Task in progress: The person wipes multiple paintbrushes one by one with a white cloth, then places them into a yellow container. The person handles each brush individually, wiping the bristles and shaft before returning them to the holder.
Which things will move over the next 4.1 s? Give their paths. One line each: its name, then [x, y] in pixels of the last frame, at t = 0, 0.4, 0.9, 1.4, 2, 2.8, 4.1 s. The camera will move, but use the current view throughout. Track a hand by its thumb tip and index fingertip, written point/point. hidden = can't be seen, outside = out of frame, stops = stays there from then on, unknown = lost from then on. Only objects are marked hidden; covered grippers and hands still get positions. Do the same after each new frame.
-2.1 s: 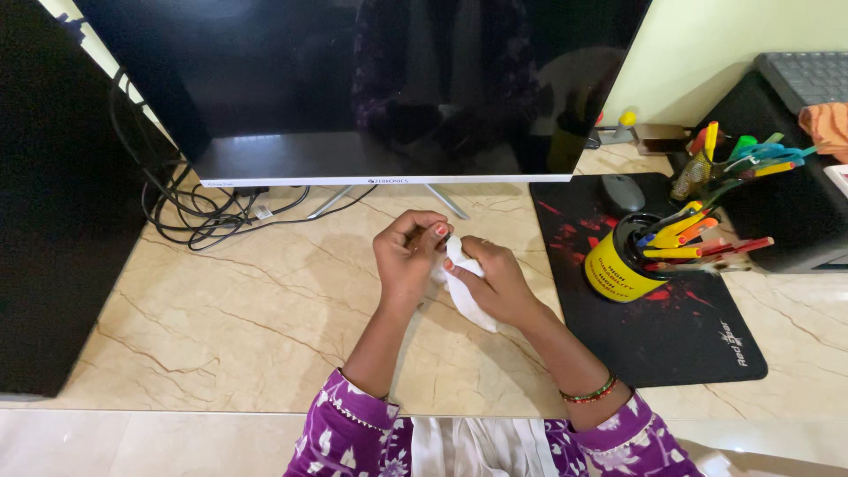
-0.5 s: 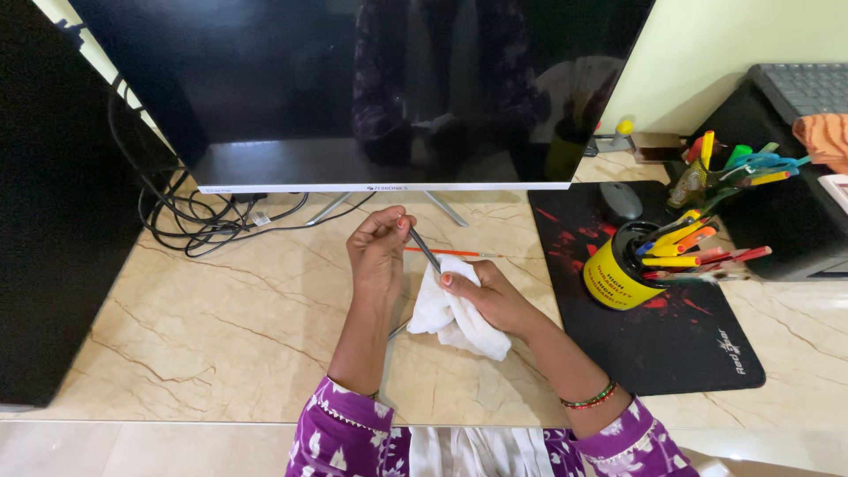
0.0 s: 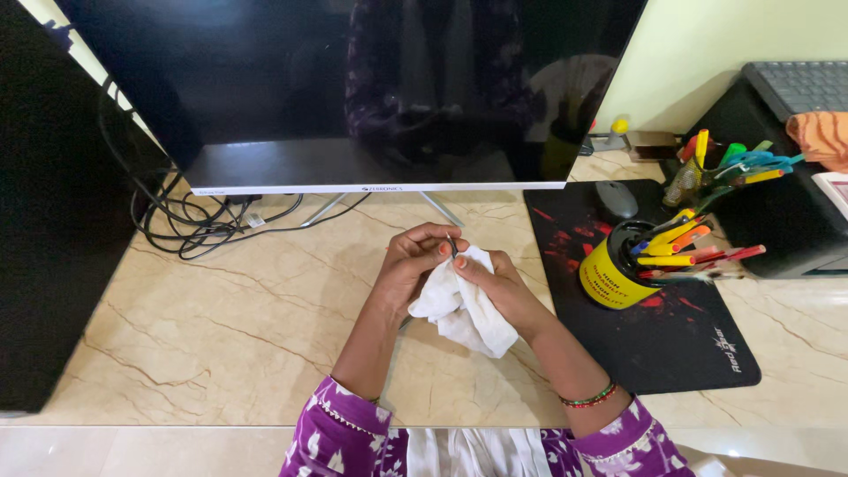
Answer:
white cloth: [461, 305] [448, 310] [462, 296] [448, 301] [486, 274] [497, 266] [494, 265]
dark grey pencil-like brush: [453, 248] [420, 248] [455, 235] [405, 238] [440, 241] [484, 246] [500, 231]
left hand: [450, 251]/[455, 234] [399, 222]/[395, 211] [450, 252]/[458, 230] [363, 210]/[369, 205] [470, 261]/[478, 231] [471, 257]/[472, 254] [463, 257]/[460, 249]
right hand: [462, 260]/[458, 267] [443, 276]/[438, 286] [460, 257]/[452, 274] [443, 271]/[437, 282] [483, 236]/[472, 231] [502, 228]/[496, 226] [500, 230]/[494, 229]

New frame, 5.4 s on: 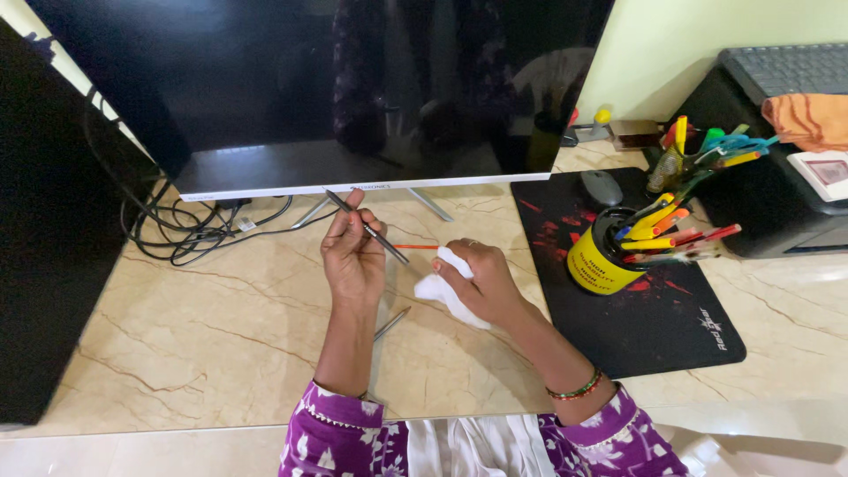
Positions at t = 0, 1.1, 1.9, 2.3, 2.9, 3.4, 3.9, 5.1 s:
white cloth: [448, 289] [453, 268] [453, 268] [453, 268] [453, 268] [453, 268] [453, 268] [481, 230]
dark grey pencil-like brush: [368, 228] [674, 282] [715, 238] [688, 239] [673, 240] hidden hidden hidden
left hand: [357, 214]/[362, 196] [637, 286]/[651, 260] [663, 282]/[677, 260] [661, 284]/[671, 255] [657, 282]/[663, 258] [653, 276]/[671, 263] [453, 296]/[454, 287] [456, 231]/[470, 209]
right hand: [437, 265]/[441, 265] [721, 287]/[736, 278] [727, 250]/[757, 238] [715, 244]/[725, 239] [696, 248]/[703, 238] [685, 265]/[684, 264] [508, 324]/[506, 278] [486, 210]/[477, 210]

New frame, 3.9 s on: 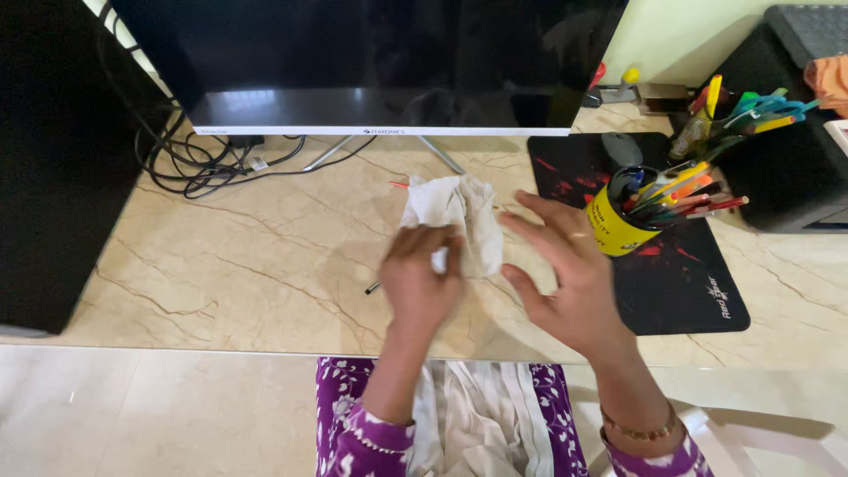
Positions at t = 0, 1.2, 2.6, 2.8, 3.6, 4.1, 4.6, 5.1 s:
white cloth: [453, 219] [491, 182] [471, 212] [468, 216] [467, 225] [473, 227] [470, 234] [466, 234]
clear pen with black tip: [376, 284] hidden hidden [451, 183] [455, 186] [467, 204] [447, 192] [441, 187]
left hand: [454, 242]/[455, 232] [464, 180]/[480, 156] [466, 167]/[463, 162] [449, 160]/[453, 156] [450, 157]/[461, 153] [466, 182]/[468, 173] [439, 160]/[438, 152] [432, 159]/[431, 149]
right hand: [506, 270]/[507, 221] [497, 160]/[488, 160] [469, 207]/[476, 188] [460, 203]/[470, 190] [461, 194]/[460, 216] [484, 183]/[468, 194] [462, 200]/[457, 218] [455, 205]/[449, 218]

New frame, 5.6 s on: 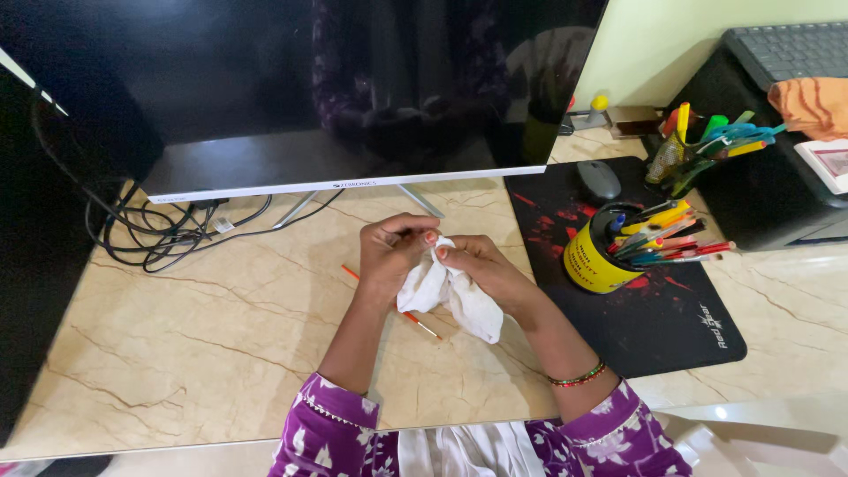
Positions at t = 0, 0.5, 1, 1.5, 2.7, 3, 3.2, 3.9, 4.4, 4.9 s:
white cloth: [450, 294] [449, 291] [456, 276] [460, 257] stops
clear pen with black tip: [412, 235] [407, 232] [425, 252] [594, 264] hidden hidden hidden hidden hidden hidden
yellow pen holder: [604, 252] [604, 252] [604, 252] [604, 252] [634, 240] [635, 242] [636, 240] [670, 248] [726, 215] [765, 194]
left hand: [435, 235]/[434, 221] [383, 218]/[374, 201] [404, 226]/[397, 211] [509, 280]/[502, 246] [606, 254]/[590, 220] [611, 257]/[585, 221] [611, 258]/[585, 221] [643, 279]/[611, 228] [666, 315]/[651, 256] [656, 319]/[644, 263]
right hand: [438, 252]/[430, 265] [436, 256]/[431, 268] [452, 243]/[444, 237] [590, 266]/[623, 262] [605, 288]/[663, 241] [605, 294]/[670, 246] [606, 294]/[670, 247] [628, 283]/[691, 259] [683, 239]/[761, 223] [685, 247]/[788, 233]

